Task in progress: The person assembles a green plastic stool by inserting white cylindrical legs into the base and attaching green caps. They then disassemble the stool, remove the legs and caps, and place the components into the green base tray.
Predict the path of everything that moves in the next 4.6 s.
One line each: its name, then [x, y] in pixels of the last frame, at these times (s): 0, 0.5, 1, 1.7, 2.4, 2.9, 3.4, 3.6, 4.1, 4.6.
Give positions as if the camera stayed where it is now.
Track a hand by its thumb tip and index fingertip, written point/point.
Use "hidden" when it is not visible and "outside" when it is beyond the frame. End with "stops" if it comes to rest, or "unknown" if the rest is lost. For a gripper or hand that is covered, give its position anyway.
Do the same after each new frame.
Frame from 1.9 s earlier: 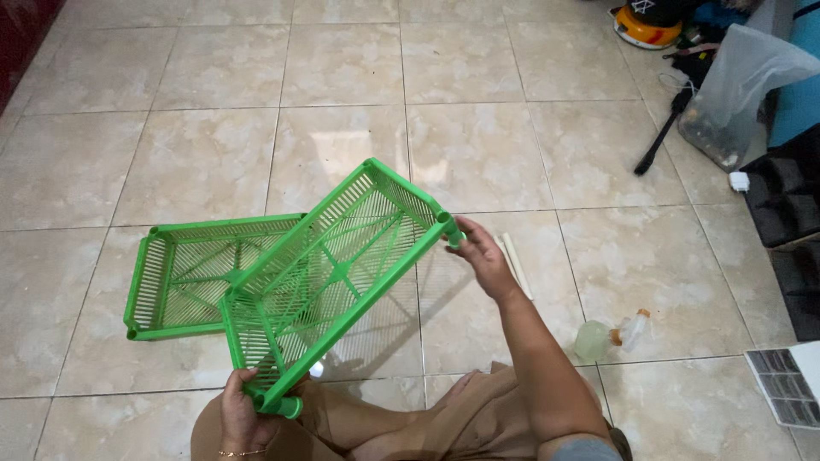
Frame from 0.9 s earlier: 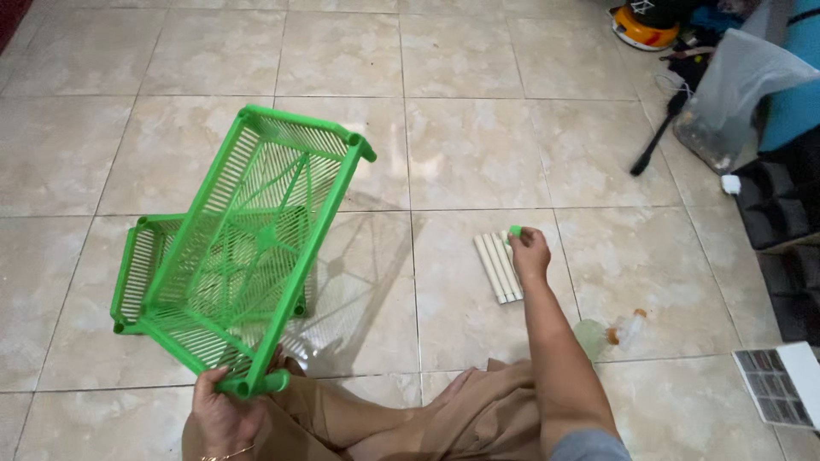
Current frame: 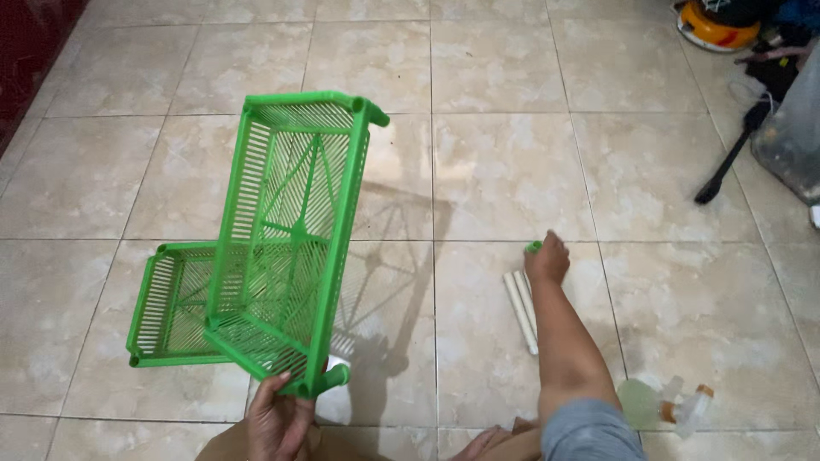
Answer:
green plastic slotted tray: [297, 232] [320, 229] [325, 259] [298, 265] [343, 273] [350, 309] [319, 333] [326, 381] [363, 428] [330, 399]
small green cap: [338, 375] [366, 392] [373, 423] [503, 192] stops
small green cap: hidden hidden hidden hidden hidden hidden [309, 184] [343, 244] [428, 349] [544, 264]
small green cap: hidden hidden hidden hidden hidden hidden hidden hidden [398, 289] [379, 274]
left hand: [284, 375]/[296, 350] [314, 375]/[332, 355] [316, 395]/[327, 380] [289, 396]/[302, 381] [298, 401]/[307, 380] [292, 434]/[302, 413] [255, 381]/[282, 318] [323, 374]/[328, 343] [357, 439]/[364, 406] [298, 430]/[303, 396]
right hand: [528, 251]/[549, 233] [387, 386]/[370, 358] [384, 421]/[387, 410] [526, 254]/[530, 251] [471, 239]/[481, 219] [471, 270]/[469, 252] [386, 449]/[376, 444] outside [426, 365]/[434, 344] [547, 267]/[553, 255]

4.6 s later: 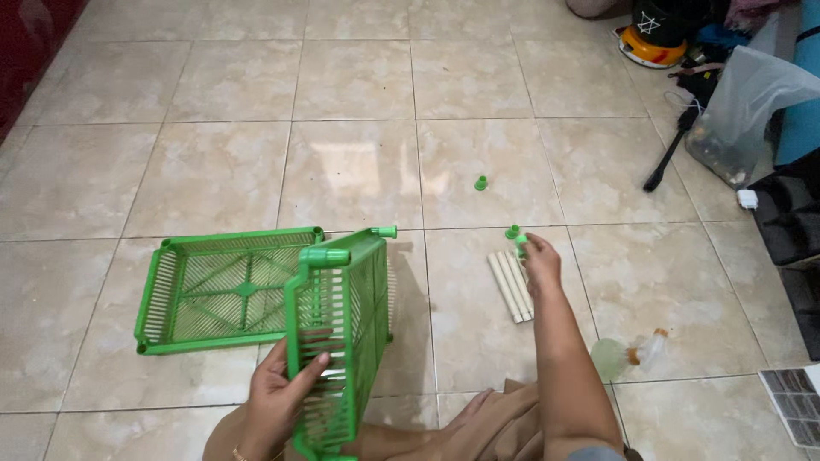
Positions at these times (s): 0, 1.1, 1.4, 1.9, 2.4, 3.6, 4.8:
green plastic slotted tray: [348, 336] [367, 310] [357, 320] [362, 329] [347, 325] [342, 311] [354, 330]
small green cap: [480, 183] [480, 183] [480, 183] [480, 183] [480, 183] [480, 183] [524, 235]
small green cap: [520, 239] [504, 233] stops
small green cap: [387, 232] [435, 208] [425, 223] [434, 240] [448, 246] [485, 234] [485, 234]
left hand: [323, 359]/[325, 335] [316, 375]/[309, 339] [293, 385]/[282, 348] [291, 371]/[277, 334] [286, 366]/[271, 334] [275, 359]/[260, 330] [284, 371]/[267, 336]
right hand: [523, 241]/[528, 232] [479, 214]/[482, 214] [434, 221]/[434, 225] [444, 249]/[441, 242] [448, 252]/[455, 246] [477, 197]/[482, 189] [531, 245]/[524, 238]

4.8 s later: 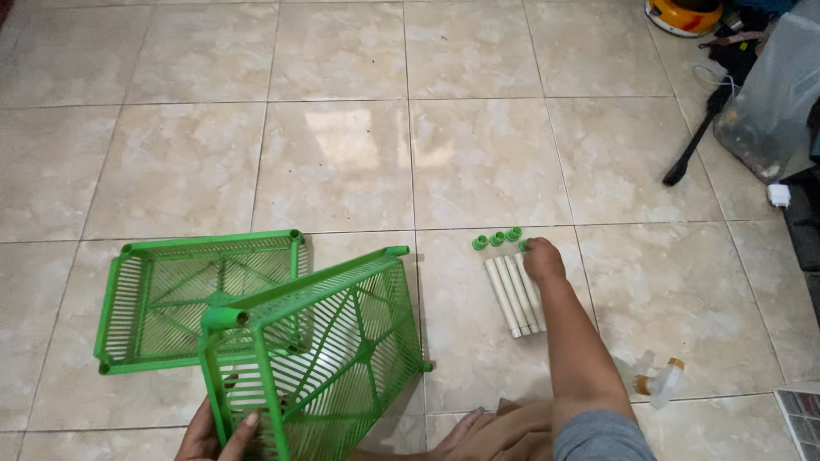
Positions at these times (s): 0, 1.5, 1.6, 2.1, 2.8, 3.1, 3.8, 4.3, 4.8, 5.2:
green plastic slotted tray: [336, 356] [374, 334] [371, 333] [358, 322] [364, 327] stops
green plastic slotted tray: [215, 300] [215, 300] [215, 300] [215, 300] [137, 300] [14, 328] [356, 307] [370, 306] [374, 306] [375, 301]
small green cap: [524, 245] [525, 266] stops
left hand: [252, 416]/[233, 376] [306, 363]/[285, 342] [302, 365]/[283, 341] [280, 357]/[249, 338] [188, 352]/[175, 348] outside/[18, 457] [221, 395]/[254, 384] [236, 386]/[249, 373] [269, 387]/[254, 369] [286, 390]/[259, 365]
right hand: [532, 253]/[524, 245] [443, 315]/[467, 313] [441, 313]/[470, 308] [439, 322]/[454, 308] [440, 321]/[453, 312] [438, 317]/[454, 296] [473, 350]/[472, 334] [468, 362]/[474, 348] stops

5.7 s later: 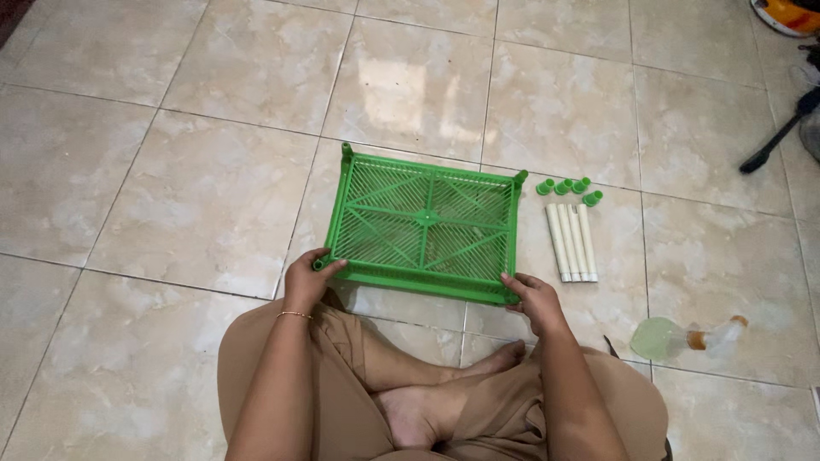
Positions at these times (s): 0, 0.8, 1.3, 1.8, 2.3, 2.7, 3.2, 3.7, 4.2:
green plastic slotted tray: [424, 229] [424, 229] [427, 235] [439, 233] [439, 236] [433, 226] [428, 242] [432, 243] [425, 209]
green plastic slotted tray: [427, 218] [424, 217] [429, 226] [439, 223] [439, 227] [435, 236] [427, 250] [432, 251] [425, 218]
left hand: [343, 264]/[325, 253] [330, 265]/[316, 257] [345, 279]/[325, 276] [373, 260]/[355, 231] [350, 245]/[345, 243] [324, 252]/[320, 229] [327, 237]/[327, 220] [337, 246]/[322, 248] [345, 252]/[330, 244]
right hand: [506, 276]/[514, 278] [498, 276]/[508, 287] [504, 277]/[515, 285] [513, 263]/[529, 248] [525, 240]/[527, 253] [527, 267]/[527, 234] [521, 251]/[517, 237] [520, 249]/[531, 259] [509, 253]/[525, 252]

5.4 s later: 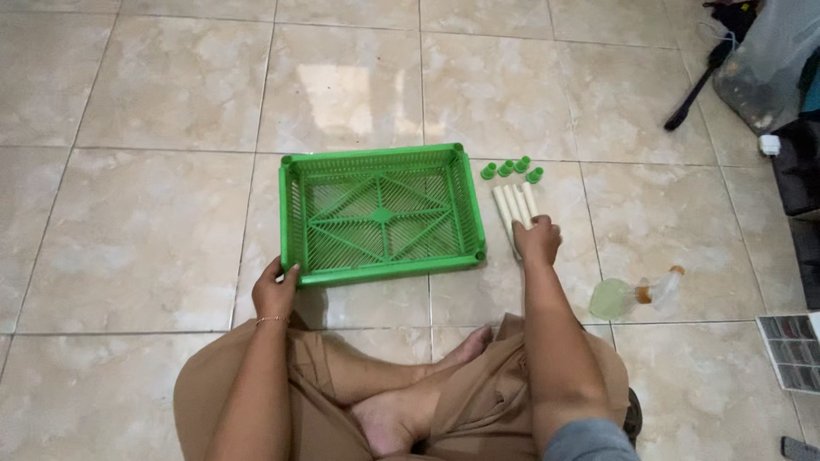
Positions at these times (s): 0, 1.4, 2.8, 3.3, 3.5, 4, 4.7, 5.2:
small green cap: [521, 164] [521, 164] [521, 164] [521, 164] [520, 159] [515, 142] [448, 163] [386, 182]
small green cap: [534, 175] [534, 175] [534, 175] [529, 167] [526, 163] [520, 152] [449, 183] [399, 206]
small green cap: [506, 168] [506, 168] [506, 168] [506, 168] [506, 168] [511, 138] [372, 205] [374, 200]
small green cap: [488, 170] [488, 170] [488, 170] [488, 170] [488, 170] [509, 144] [363, 191] [366, 184]
bunch of white cylindrical legs: [518, 215] [327, 219] stops
left hand: [297, 268]/[283, 258] [303, 273]/[292, 262] [300, 272]/[282, 248] [292, 276]/[278, 237] [296, 277]/[278, 239] [300, 276]/[279, 241] [308, 273]/[288, 234] [309, 274]/[288, 236]
right hand: [514, 222]/[536, 220] [323, 240]/[336, 200] [318, 223]/[333, 188] [481, 172]/[532, 133] [482, 163]/[506, 135] [499, 140]/[516, 145] [375, 231]/[391, 178] [411, 215]/[408, 201]

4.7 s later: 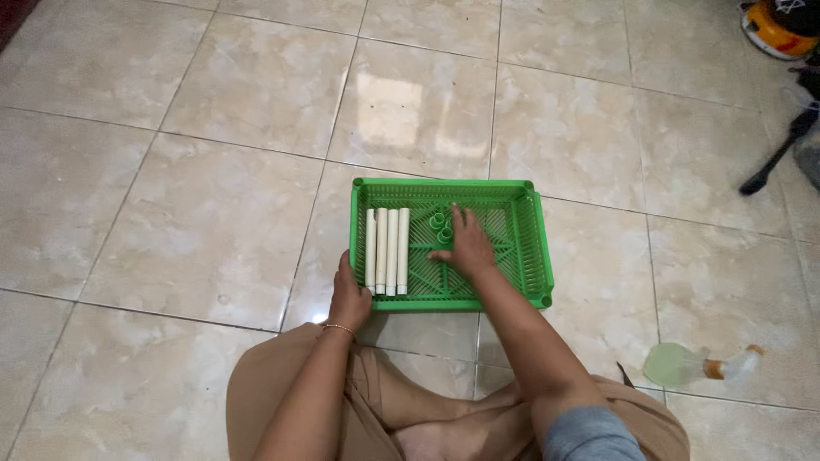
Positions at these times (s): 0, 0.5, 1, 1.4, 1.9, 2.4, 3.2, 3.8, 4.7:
green plastic slotted tray: [447, 246] [447, 246] [447, 246] [447, 246] [450, 246] [460, 235] [467, 236] stops
green plastic slotted tray: [447, 252] [447, 252] [447, 252] [447, 252] [450, 253] [459, 244] [467, 243] stops
small green cap: [526, 205] [468, 218] stops
small green cap: [514, 221] [459, 237] [457, 236] [463, 234] [472, 232] stops
bunch of white cylindrical legs: [387, 251] [387, 251] [387, 251] [387, 251] [387, 251] [387, 251] [414, 233] [407, 230] [409, 242]
left hand: [361, 289]/[348, 248] [362, 291]/[347, 249] [363, 289]/[349, 248] [362, 280]/[345, 247] [365, 276]/[350, 260] [370, 268]/[355, 246] [398, 269]/[387, 246] [414, 261]/[393, 244] [407, 278]/[378, 249]
right hand: [432, 257]/[457, 207] [469, 246]/[468, 232] [457, 246]/[466, 228] [425, 241]/[432, 208] [537, 293]/[548, 289] [545, 289]/[541, 287] [412, 239]/[437, 233] [401, 251]/[406, 241] [397, 262]/[400, 249]

